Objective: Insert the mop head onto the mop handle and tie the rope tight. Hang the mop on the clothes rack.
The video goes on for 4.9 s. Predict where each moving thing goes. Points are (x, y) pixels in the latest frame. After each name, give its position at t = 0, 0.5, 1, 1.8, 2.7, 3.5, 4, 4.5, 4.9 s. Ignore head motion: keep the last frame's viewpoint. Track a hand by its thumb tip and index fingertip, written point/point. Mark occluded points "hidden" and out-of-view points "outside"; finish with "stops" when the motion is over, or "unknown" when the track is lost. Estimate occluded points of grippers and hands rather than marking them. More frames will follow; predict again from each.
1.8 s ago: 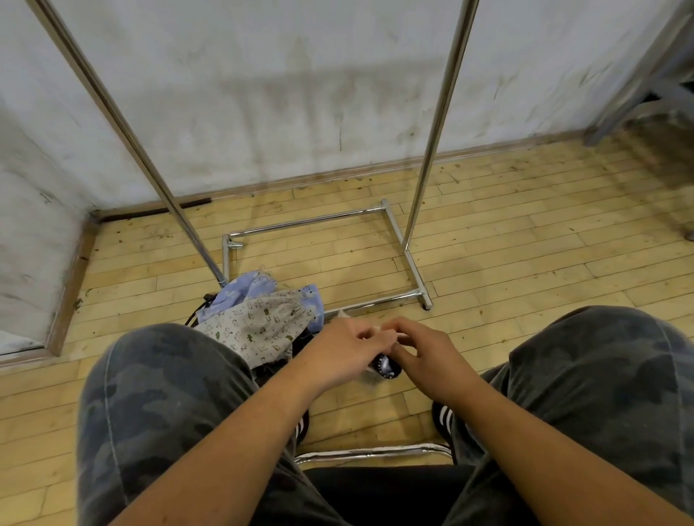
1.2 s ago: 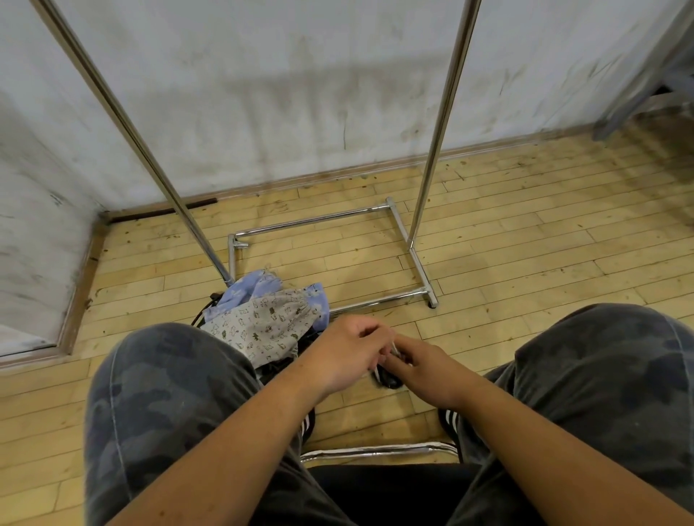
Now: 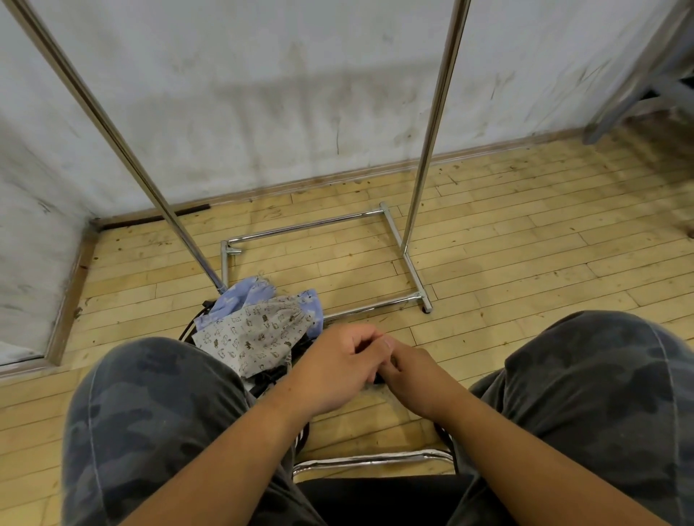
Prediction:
patterned drawstring bag with black pump: (380, 379) (348, 307) (177, 151) outside (220, 112) stops
cream patterned drawstring bag: (255, 334) (255, 334) (255, 334) (255, 334) (255, 334) (255, 334) (255, 334) (255, 334) (275, 331)
left hand: (390, 337)/(392, 364) (338, 217)/(339, 244) outside outside (36, 7)/(59, 24) (234, 248)/(238, 258) (277, 295)/(277, 296) (291, 315)/(289, 311) (290, 304)/(288, 306)
right hand: (369, 350)/(360, 358) (338, 238)/(331, 241) (150, 19)/(171, 68) outside (145, 63)/(148, 73) (289, 256)/(292, 259) (323, 305)/(327, 305) (329, 318)/(332, 320) (333, 314)/(336, 316)

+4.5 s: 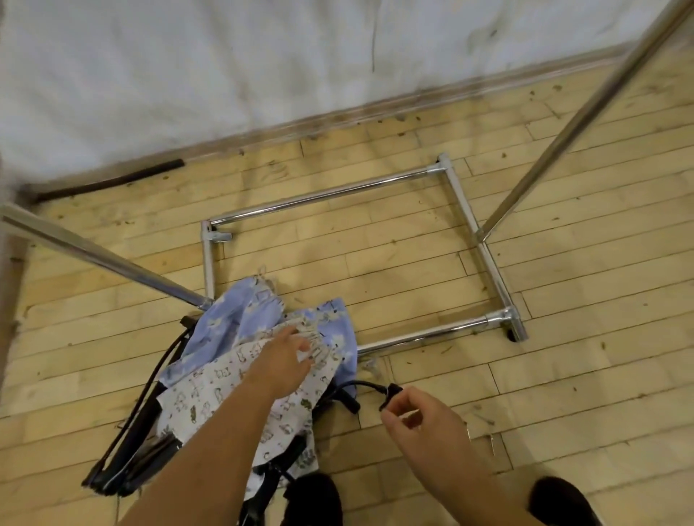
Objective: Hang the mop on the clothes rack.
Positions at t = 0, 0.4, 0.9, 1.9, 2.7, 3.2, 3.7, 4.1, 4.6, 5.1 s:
cream patterned drawstring bag: (276, 407) (286, 407) (326, 435) outside outside outside outside outside outside outside
left hand: (310, 361)/(307, 349) (307, 355)/(304, 353) (353, 333)/(356, 346) (472, 400)/(425, 415) (520, 442)/(513, 346) (536, 393)/(596, 419) (529, 390)/(538, 324) (546, 390)/(540, 380) (449, 319)/(461, 323) (418, 349)/(442, 314)
right hand: (381, 410)/(387, 418) (391, 415)/(396, 421) (433, 393)/(436, 390) (554, 388)/(551, 384) (555, 354)/(598, 372) (584, 315)/(593, 328) (628, 281)/(632, 305) (655, 260)/(673, 302) (666, 257)/(678, 299) (683, 249)/(688, 299)

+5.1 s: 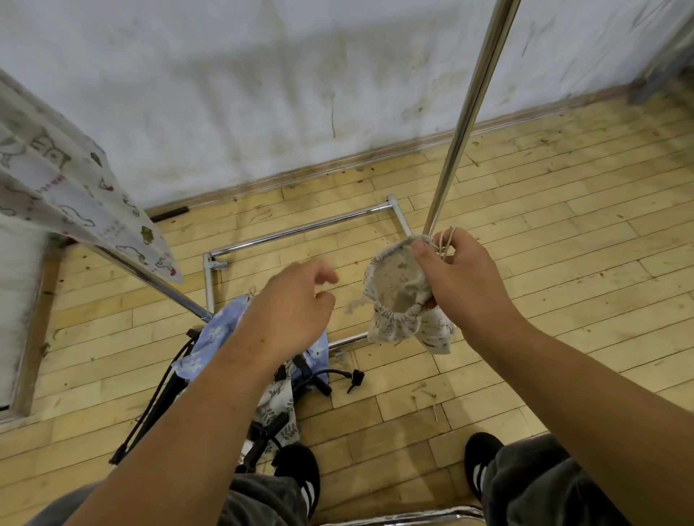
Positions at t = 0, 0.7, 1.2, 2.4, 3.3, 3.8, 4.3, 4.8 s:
cream patterned drawstring bag: (401, 295) (375, 305) (361, 297) (340, 314) (375, 304) (377, 314) (373, 332) (369, 353)
left hand: (326, 290)/(340, 276) (355, 295)/(335, 309) (330, 305)/(337, 253) (321, 308)/(320, 236) (320, 329)/(339, 252) (320, 340)/(342, 262) (337, 348)/(342, 291) (352, 354)/(349, 311)
right hand: (417, 236)/(428, 257) (395, 257)/(395, 253) (397, 296)/(375, 269) (374, 299)/(370, 303) (418, 341)/(406, 259) (422, 334)/(403, 268) (430, 346)/(411, 332) (435, 397)/(434, 394)

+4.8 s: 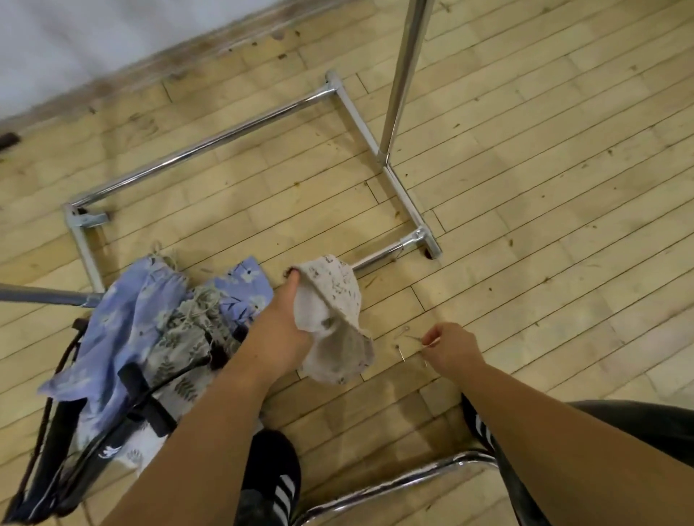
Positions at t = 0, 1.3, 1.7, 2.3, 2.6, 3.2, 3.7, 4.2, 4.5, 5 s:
cream patterned drawstring bag: (331, 320) (327, 343) (323, 416) (346, 389) (322, 369) (313, 365) (300, 379) (297, 397) (311, 456) outside
black hand pump with T-handle: (103, 453) (103, 453) (103, 453) (93, 461) (89, 465) (79, 473) (90, 460) (93, 456) (71, 460) outside
small metal pin: (400, 354) (383, 335) (321, 406) hidden hidden hidden hidden hidden hidden hidden
left hand: (307, 327)/(293, 264) (297, 348)/(282, 266) (290, 395)/(260, 267) (240, 481)/(225, 298) (195, 410)/(194, 302) (177, 388)/(158, 374) (181, 398)/(127, 395) (173, 384)/(161, 384) (181, 387)/(164, 380) outside/(149, 410)
right hand: (424, 347)/(423, 344) (380, 321)/(384, 320) (332, 395)/(329, 383) (444, 391)/(397, 271) (399, 398)/(369, 263) (344, 379)/(329, 295) (333, 379)/(322, 308) (334, 385)/(303, 323) (378, 469)/(309, 361) outside/(346, 405)

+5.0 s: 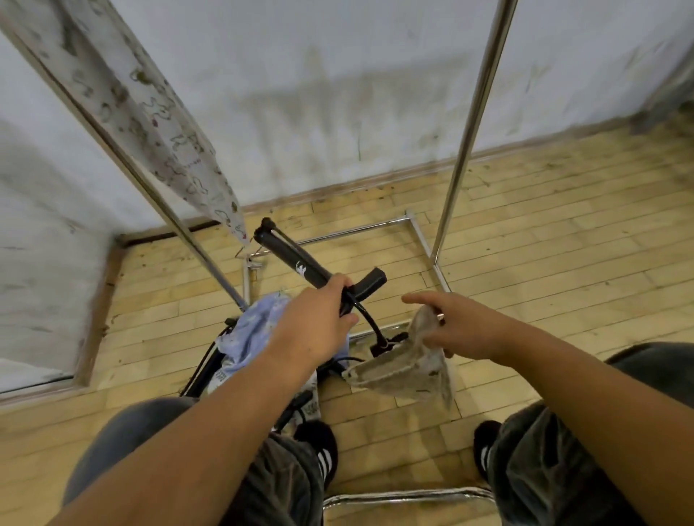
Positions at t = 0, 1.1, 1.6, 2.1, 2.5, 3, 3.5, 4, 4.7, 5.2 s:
cream patterned drawstring bag: (410, 367) (394, 352) (404, 347) (411, 349) (406, 335) (402, 329) (392, 334) (391, 339) (389, 317) (393, 319)
black hand pump with T-handle: (304, 266) (399, 234) (417, 225) (430, 232) (440, 219) (440, 217) (429, 223) (420, 230) (440, 212) (456, 217)
left hand: (357, 310)/(352, 277) (390, 305)/(395, 259) (397, 311)/(405, 265) (357, 345)/(343, 352) (375, 348)/(364, 355) (379, 321)/(383, 320) (381, 310)/(395, 315) (382, 303)/(393, 319) (361, 337)/(357, 294) (367, 348)/(356, 280)
right hand: (418, 335)/(399, 295) (400, 270)/(385, 297) (403, 243)/(393, 274) (413, 253)/(406, 273) (420, 239)/(410, 257) (423, 233)/(407, 255) (413, 238)/(399, 258) (412, 242)/(394, 263) (412, 241)/(401, 258) (408, 243)/(397, 258)

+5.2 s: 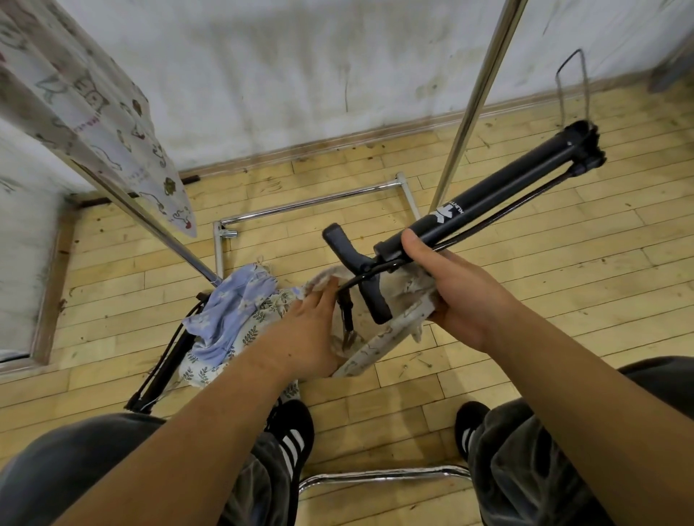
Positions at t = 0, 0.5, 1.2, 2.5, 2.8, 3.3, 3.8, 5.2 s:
cream patterned drawstring bag: (380, 323) (366, 324) (382, 332) (384, 327) (371, 332) (370, 326) (351, 284) (361, 300)
black hand pump with T-handle: (466, 208) (477, 191) (452, 197) (354, 256) (371, 272) (388, 264) (394, 257) (383, 275)
left hand: (349, 351)/(337, 271) (337, 342)/(337, 283) (368, 309)/(360, 283) (362, 288)/(359, 268) (353, 305)/(355, 286) (340, 308)/(359, 260) (307, 304)/(332, 274) (345, 269)/(336, 269)
right hand: (402, 238)/(387, 250) (386, 281)/(386, 265) (382, 300)/(380, 285) (356, 310)/(363, 235) (356, 311)/(356, 222) (368, 271)/(368, 242) (376, 261)/(377, 241) (365, 292)/(365, 263)

